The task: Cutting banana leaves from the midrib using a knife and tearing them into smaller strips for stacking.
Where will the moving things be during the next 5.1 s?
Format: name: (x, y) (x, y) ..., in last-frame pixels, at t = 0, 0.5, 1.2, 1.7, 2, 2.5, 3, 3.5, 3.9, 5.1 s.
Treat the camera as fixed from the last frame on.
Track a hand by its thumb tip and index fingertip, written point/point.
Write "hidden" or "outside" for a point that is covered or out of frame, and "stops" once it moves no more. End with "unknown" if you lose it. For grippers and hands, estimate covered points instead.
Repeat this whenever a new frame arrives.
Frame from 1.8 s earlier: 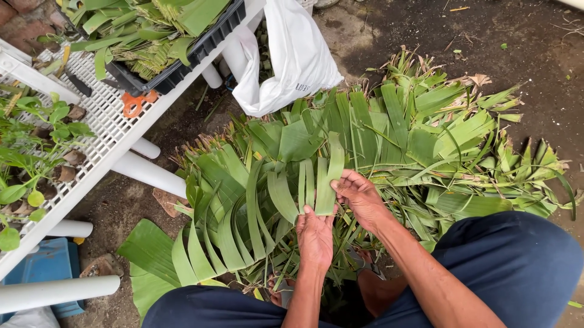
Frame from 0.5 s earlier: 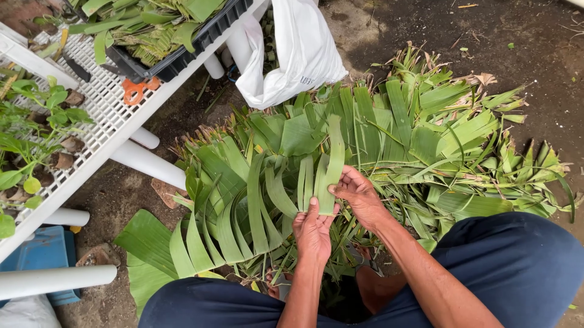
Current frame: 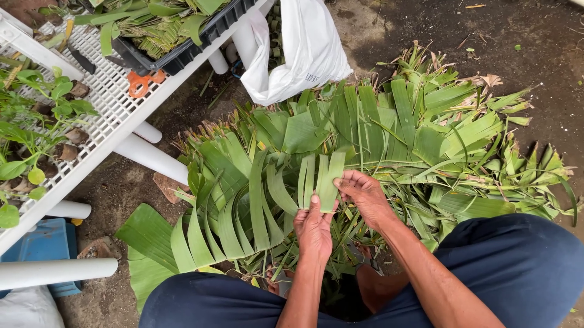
fringed banana leaf: (251, 217) (252, 217) (248, 217) (249, 219) (246, 218) (243, 221) (239, 222) (241, 222) (236, 224) (242, 220)
bunch of banana leaf strips: hidden hidden hidden hidden hidden hidden hidden (358, 182) (339, 182) (343, 163)
left hand: (314, 198)/(314, 195) (321, 199)/(314, 192) (326, 200)/(316, 191) (323, 203)/(320, 198) (308, 207)/(307, 207) (306, 203)/(315, 205) (301, 205)/(316, 204) (311, 201)/(317, 205) (290, 202)/(309, 198) (303, 212)/(310, 211)
right hand: (335, 181)/(335, 179) (334, 195)/(334, 196) (329, 193)/(333, 199) (336, 167)/(338, 169) (456, 66)/(452, 65) (322, 186)/(326, 187) (348, 173)/(351, 176) (354, 180)/(353, 172) (322, 189)/(327, 188) (329, 167)/(328, 163)

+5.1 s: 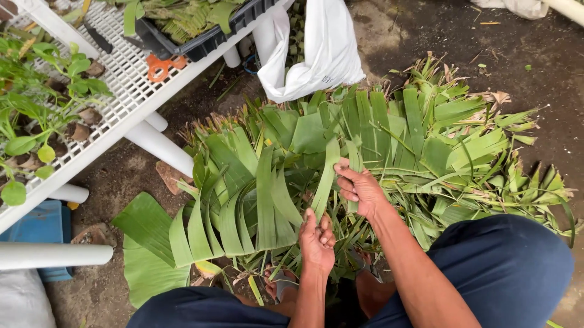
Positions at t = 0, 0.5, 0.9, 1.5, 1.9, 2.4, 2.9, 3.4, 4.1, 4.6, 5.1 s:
fringed banana leaf: (248, 217) (242, 220) (241, 218) (236, 217) (231, 219) stops
bunch of banana leaf strips: (353, 166) (351, 167) (332, 180) (332, 182) (328, 182) (325, 183) (324, 184) (329, 183) (351, 154) (366, 175) (349, 187)
left hand: (309, 212)/(316, 212) (302, 212)/(312, 212) (299, 205)/(304, 200) (301, 210)/(304, 208) (306, 206)/(306, 205) (307, 210)/(307, 209) (307, 211)/(307, 210) (292, 212)/(293, 216) (306, 216)/(308, 218) (296, 217)/(298, 221) (303, 209)/(303, 221)
right hand: (339, 169)/(338, 165) (333, 176)/(333, 172) (315, 198)/(319, 197) (318, 195)/(321, 198) (318, 201)/(319, 199) (315, 206)/(319, 207) (316, 208)/(320, 209) (316, 202)/(316, 198) (338, 135)/(333, 134) (356, 157)/(351, 162) (328, 190)/(335, 195)

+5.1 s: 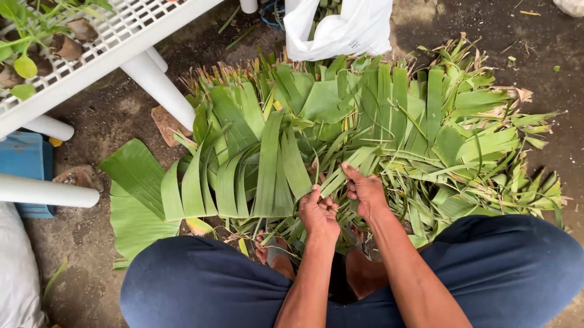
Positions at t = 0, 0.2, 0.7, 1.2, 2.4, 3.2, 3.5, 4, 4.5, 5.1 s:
fringed banana leaf: (239, 182) (239, 183) (234, 185) (236, 184) (239, 181) (248, 183) (253, 178) (247, 180) (238, 180) (240, 183)
bunch of banana leaf strips: (367, 166) (371, 164) (371, 159) (347, 165) (409, 153) (361, 155) (378, 144) (371, 147) (365, 145) (358, 164)
left hand: (315, 181)/(312, 193) (318, 181)/(317, 190) (322, 174)/(324, 185) (334, 189)/(333, 192) (306, 188)/(320, 192) (313, 183)/(313, 187) (317, 191)/(320, 195) (317, 187)/(318, 192) (307, 181)/(314, 187) (297, 177)/(308, 170)
right hand: (344, 165)/(350, 172) (349, 160)/(358, 167) (359, 163)/(364, 165) (345, 166)/(340, 172) (406, 147)/(393, 154) (336, 165)/(340, 166) (351, 149)/(359, 142) (346, 146)/(350, 147) (343, 160)/(341, 156) (333, 172)/(334, 170)

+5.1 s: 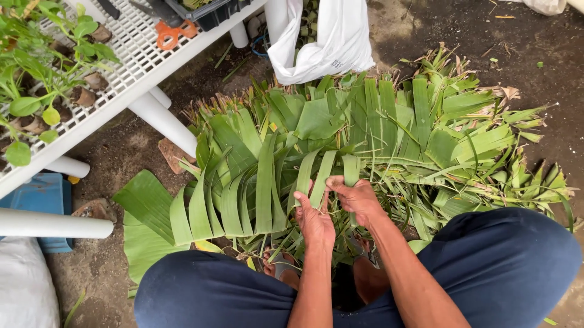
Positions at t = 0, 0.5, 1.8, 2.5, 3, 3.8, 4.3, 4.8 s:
fringed banana leaf: (243, 200) (250, 200) (248, 201) (254, 195) (255, 194) (257, 190) (253, 193) (251, 194)
bunch of banana leaf strips: (350, 173) (354, 170) (352, 172) (367, 172) (371, 170) (368, 168) (359, 171) (357, 173)
left hand: (296, 191)/(306, 184) (312, 196)/(309, 188) (319, 195)/(313, 191) (331, 197)/(324, 194) (335, 197)/(327, 192) (333, 200)/(334, 203) (334, 195)/(336, 198) (336, 194)/(333, 199)
right hand: (328, 183)/(329, 181) (333, 186)/(334, 184) (332, 190)/(338, 191) (347, 187)/(349, 190) (350, 191)/(356, 190) (351, 190)/(356, 192) (343, 195)/(348, 197) (342, 197)/(348, 199)

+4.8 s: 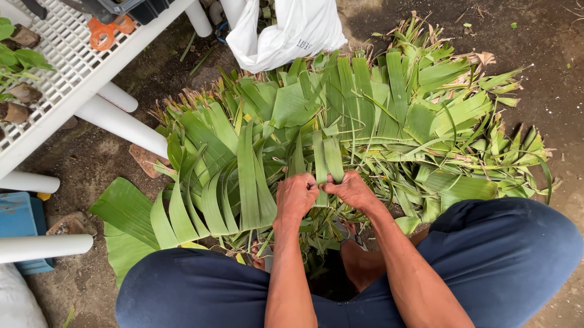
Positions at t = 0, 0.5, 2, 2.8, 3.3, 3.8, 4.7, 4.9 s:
fringed banana leaf: (226, 195) (227, 194) (223, 198) (215, 200) (219, 201) (227, 200) (220, 200) (221, 199)
bunch of banana leaf strips: (334, 162) (338, 162) (339, 170) (392, 149) (346, 156) (333, 162) (328, 160) (327, 160)
left hand: (314, 186)/(312, 191) (303, 185)/(302, 188) (300, 192)/(304, 197) (304, 183)/(301, 182) (304, 188)/(300, 182) (308, 187)/(305, 185) (300, 186)/(300, 182) (301, 186)/(300, 182)
right hand: (321, 188)/(327, 190) (323, 183)/(326, 182) (319, 173)/(324, 178) (393, 134)/(389, 138) (339, 149)/(324, 153) (311, 174)/(313, 174) (311, 181)/(313, 179) (311, 180)/(312, 180)

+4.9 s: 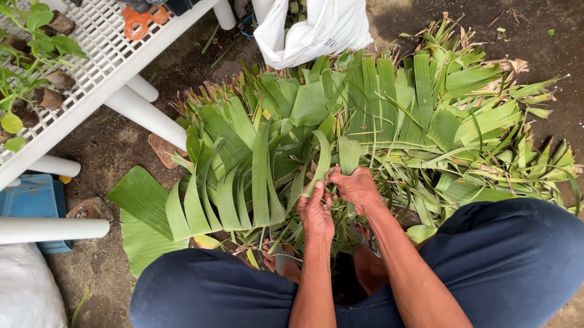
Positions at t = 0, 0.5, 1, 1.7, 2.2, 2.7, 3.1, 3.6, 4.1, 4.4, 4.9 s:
fringed banana leaf: (240, 191) (240, 192) (236, 194) (232, 197) (234, 195) (235, 195) (234, 194) (235, 197) (234, 195) (235, 196) (230, 197)
bunch of banana leaf strips: (349, 159) (347, 159) (366, 132) (339, 155) (358, 153) (365, 157) (396, 134) (358, 166) (346, 167) (350, 163) (342, 157)
left hand: (319, 183)/(318, 179) (317, 183)/(318, 181) (311, 183)/(320, 186) (306, 181)/(324, 186) (308, 177)/(328, 178) (298, 185)/(318, 177) (299, 184)/(318, 180) (322, 180)/(323, 179) (337, 185)/(336, 185) (331, 187)/(333, 190) (304, 187)/(322, 191)
right hand: (330, 178)/(332, 178) (327, 178)/(330, 177) (358, 133)/(357, 132) (318, 162)/(324, 171) (330, 161)/(337, 168) (339, 162)/(346, 169) (384, 129)/(389, 136) (368, 146)/(356, 152) (357, 151)/(330, 165) (345, 151)/(337, 161) (345, 153)/(337, 166)

